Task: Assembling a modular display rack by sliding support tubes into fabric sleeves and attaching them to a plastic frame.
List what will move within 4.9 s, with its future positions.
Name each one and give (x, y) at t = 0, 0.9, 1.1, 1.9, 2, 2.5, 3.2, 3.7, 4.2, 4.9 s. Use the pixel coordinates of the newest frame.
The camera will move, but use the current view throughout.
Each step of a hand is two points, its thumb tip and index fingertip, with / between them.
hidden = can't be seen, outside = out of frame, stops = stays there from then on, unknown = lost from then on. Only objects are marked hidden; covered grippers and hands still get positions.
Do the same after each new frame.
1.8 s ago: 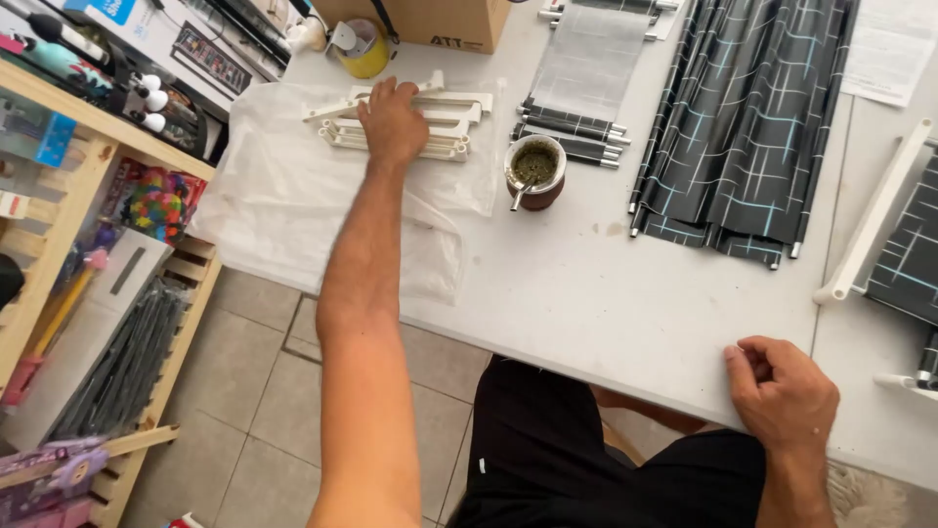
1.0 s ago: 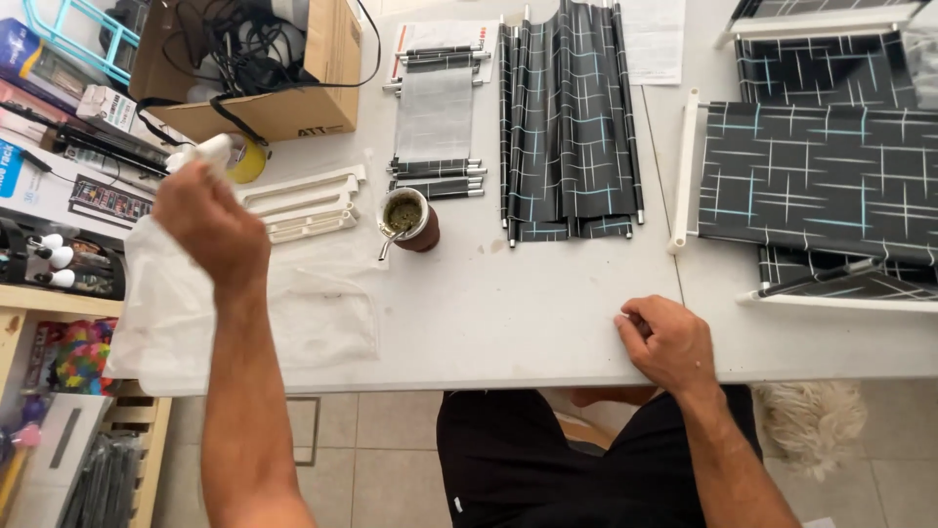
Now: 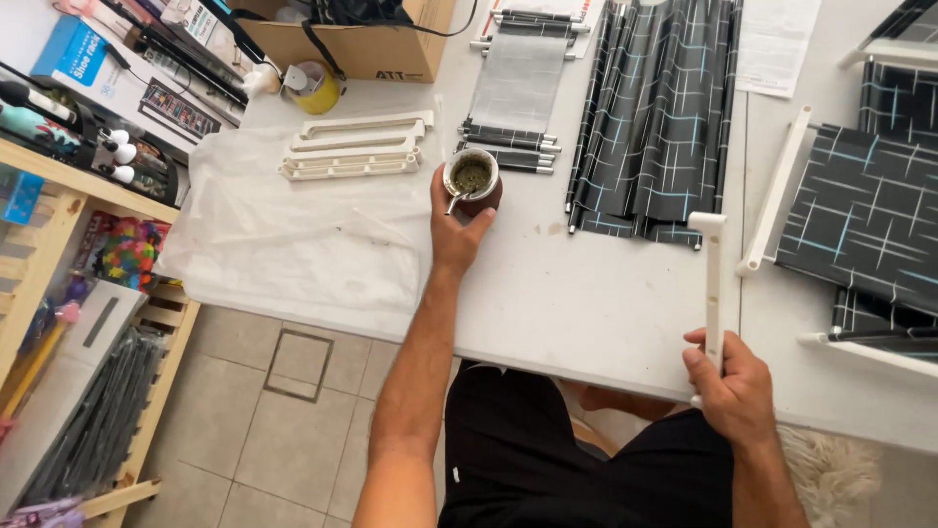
white plastic side bracket: (714, 304) (724, 298) (735, 299) (741, 305) (736, 302) (740, 287) (745, 295) (754, 296) (752, 294) (768, 299)
brown mate cup with metal straw: (472, 182) (427, 149) stops
black patterned fabric shelf with tubes: (621, 117) (621, 117) (621, 117) (617, 117) (618, 116) (624, 109) (581, 223) (589, 227) (584, 243) (532, 282)
left hand: (491, 211)/(444, 166) (460, 176)/(401, 155) (484, 241)/(433, 210) (588, 191)/(573, 173) (579, 183)/(570, 170) (574, 170)/(568, 160) (479, 242)/(486, 233) (578, 313)/(579, 283) (508, 284)/(517, 273) (481, 229)/(497, 228)
right hand: (692, 351)/(687, 343) (695, 347)/(691, 338) (703, 344)/(699, 335) (707, 348)/(703, 339) (704, 350)/(699, 340) (710, 348)/(706, 339) (715, 344)/(707, 332) (716, 340)/(712, 331) (714, 336)/(713, 329) (763, 333)/(735, 310)

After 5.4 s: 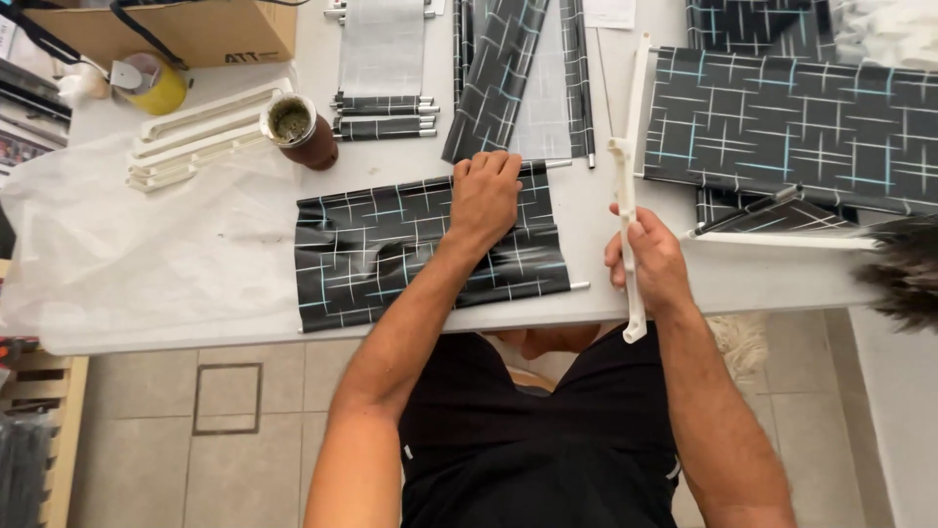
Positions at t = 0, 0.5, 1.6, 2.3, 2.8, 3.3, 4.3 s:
white plastic side bracket: (629, 239) (608, 232) (582, 246) (589, 245) (586, 244) (587, 243) (585, 233)
left hand: (516, 184)/(516, 167) (525, 178)/(517, 178) (528, 180)/(521, 175) (528, 179)/(522, 175) (528, 176)/(522, 179) (527, 176)/(520, 185) (578, 296)/(569, 292)
right hand: (635, 222)/(614, 210) (612, 166)/(589, 168) (583, 189)/(583, 155) (580, 190)/(584, 160) (572, 188)/(582, 158) (567, 190)/(576, 156) (568, 199)/(584, 165)

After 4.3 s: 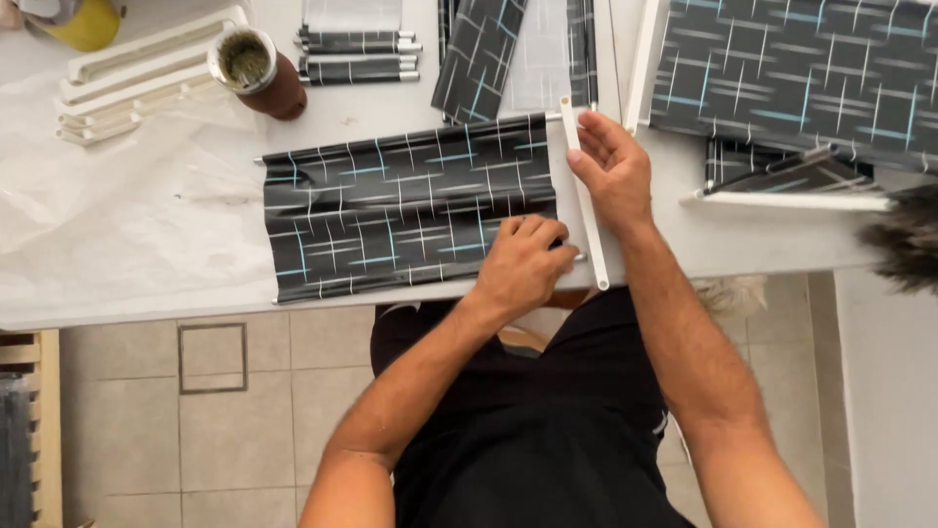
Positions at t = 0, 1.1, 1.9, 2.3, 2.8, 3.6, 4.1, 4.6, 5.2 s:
white plastic side bracket: (585, 194) (569, 179) (577, 186) (572, 187) (599, 211) (539, 220) (528, 200) (442, 271) (309, 203)
black patterned fabric shelf with tubes: (413, 210) (401, 197) (411, 212) (412, 212) (435, 245) (565, 91) (539, 77) (577, 117) (491, 219)
left hand: (576, 264)/(566, 258) (573, 263)/(559, 264) (580, 268)/(570, 283) (578, 270)/(569, 283) (560, 348)/(565, 338) (476, 218)/(455, 216) (457, 205)/(450, 208) (379, 169)/(394, 149) (371, 136)/(381, 127)
right hand: (568, 155)/(587, 114) (576, 284)/(591, 224) (596, 282)/(605, 211) (584, 280)/(595, 219) (601, 302)/(595, 258) (633, 176)/(684, 111) (600, 155)/(606, 170) (574, 243)/(583, 237) (500, 303)/(477, 299)

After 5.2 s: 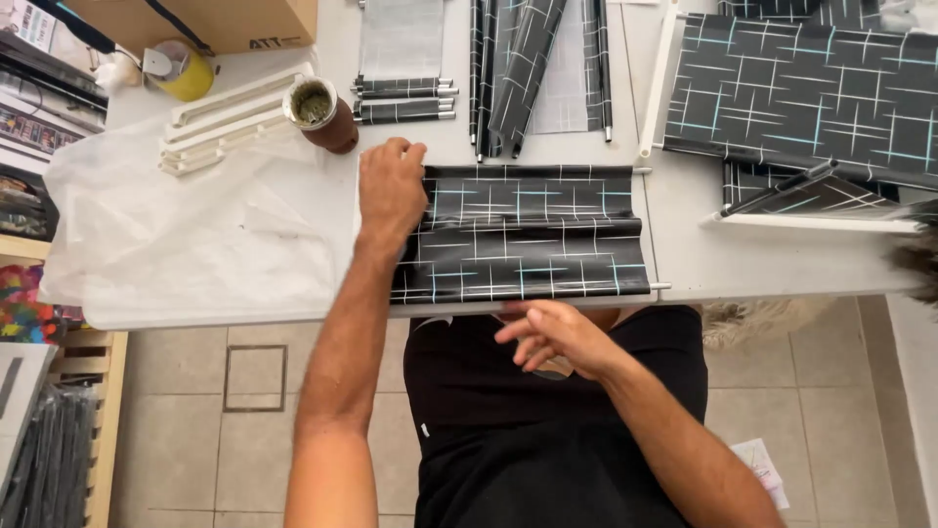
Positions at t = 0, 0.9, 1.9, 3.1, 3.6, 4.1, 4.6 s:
white plastic side bracket: (227, 129) (218, 129) (231, 124) (531, 304) (596, 313) (570, 335) hidden
black patterned fabric shelf with tubes: (520, 235) (500, 236) stops
left hand: (414, 163)/(423, 155) (251, 133)/(254, 129) (241, 139)/(250, 130) (541, 251)/(546, 206) (632, 245)/(655, 247) (544, 285)/(557, 272) (534, 344)/(545, 341)
right hand: (528, 310)/(507, 310) (675, 240)/(681, 240) (675, 239)/(683, 236) (551, 320)/(520, 322) (624, 300)/(625, 284) (691, 241)/(672, 232) (690, 238)/(671, 239)

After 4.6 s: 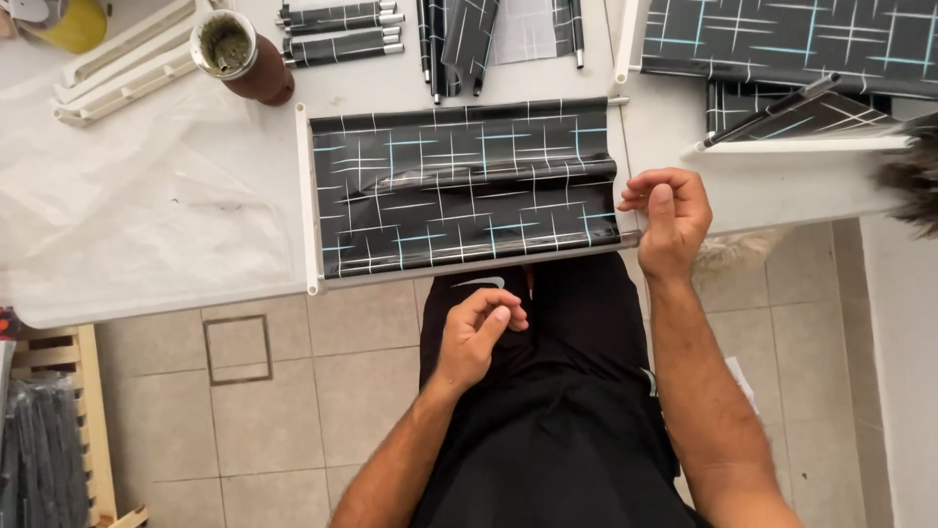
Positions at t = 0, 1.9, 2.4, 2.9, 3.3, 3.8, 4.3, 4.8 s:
white plastic side bracket: hidden (592, 259) (665, 266) (817, 378) (622, 354) (876, 348) (548, 207) (488, 242)
right hand: (666, 179)/(647, 182) (583, 279)/(577, 286) (681, 279)/(688, 276) (786, 391)/(774, 386) (601, 367)/(593, 364) (801, 379)/(799, 377) (572, 295)/(563, 304) (562, 242)/(571, 203)

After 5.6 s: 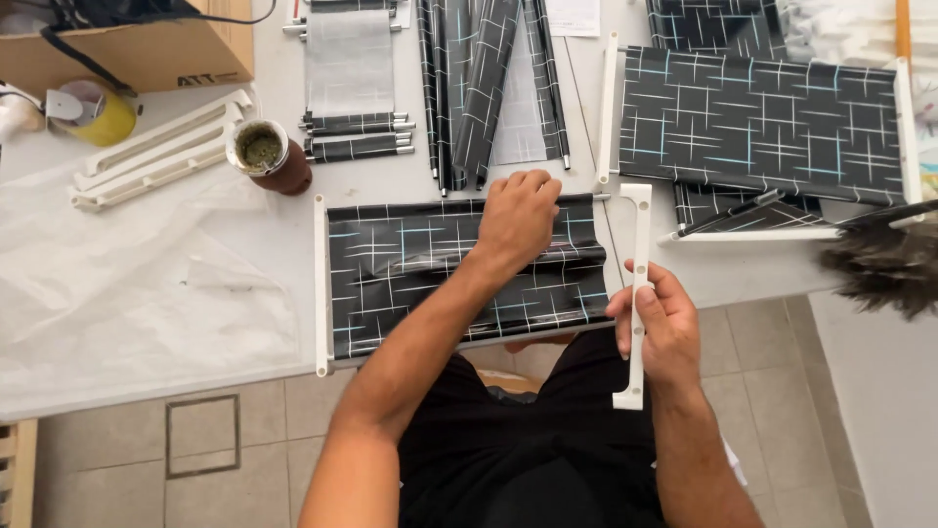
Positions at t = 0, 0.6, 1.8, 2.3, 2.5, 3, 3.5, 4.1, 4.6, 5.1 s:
white plastic side bracket: (321, 286) (305, 312) (305, 318) (305, 323) (306, 326) (345, 255) (344, 207) (343, 202) (347, 198) (339, 194)
white plastic side bracket: (640, 293) (649, 257) (654, 280) (655, 270) (656, 255) (686, 226) (643, 253) (655, 237) (666, 229) (659, 229)
black patterned fabric shelf with tubes: (466, 279) (453, 291) (462, 297) (464, 291) (466, 293) (510, 246) (486, 225) (481, 219) (489, 214) (482, 212)
left hand: (552, 209)/(555, 194) (551, 206)/(554, 203) (552, 204)/(563, 209) (546, 200)/(566, 201) (555, 199)/(572, 196) (625, 159)/(618, 176) (617, 289)/(605, 280) (614, 305)/(614, 302) (634, 311)/(630, 310) (641, 319)/(622, 306)
right hand: (647, 287)/(631, 263) (653, 238)/(649, 209) (644, 230)/(648, 179) (640, 222)/(650, 164) (632, 216)/(652, 154) (651, 294)/(670, 246) (629, 317)/(661, 260) (627, 331)/(705, 264) (643, 319)/(702, 266) (650, 312)/(689, 275)

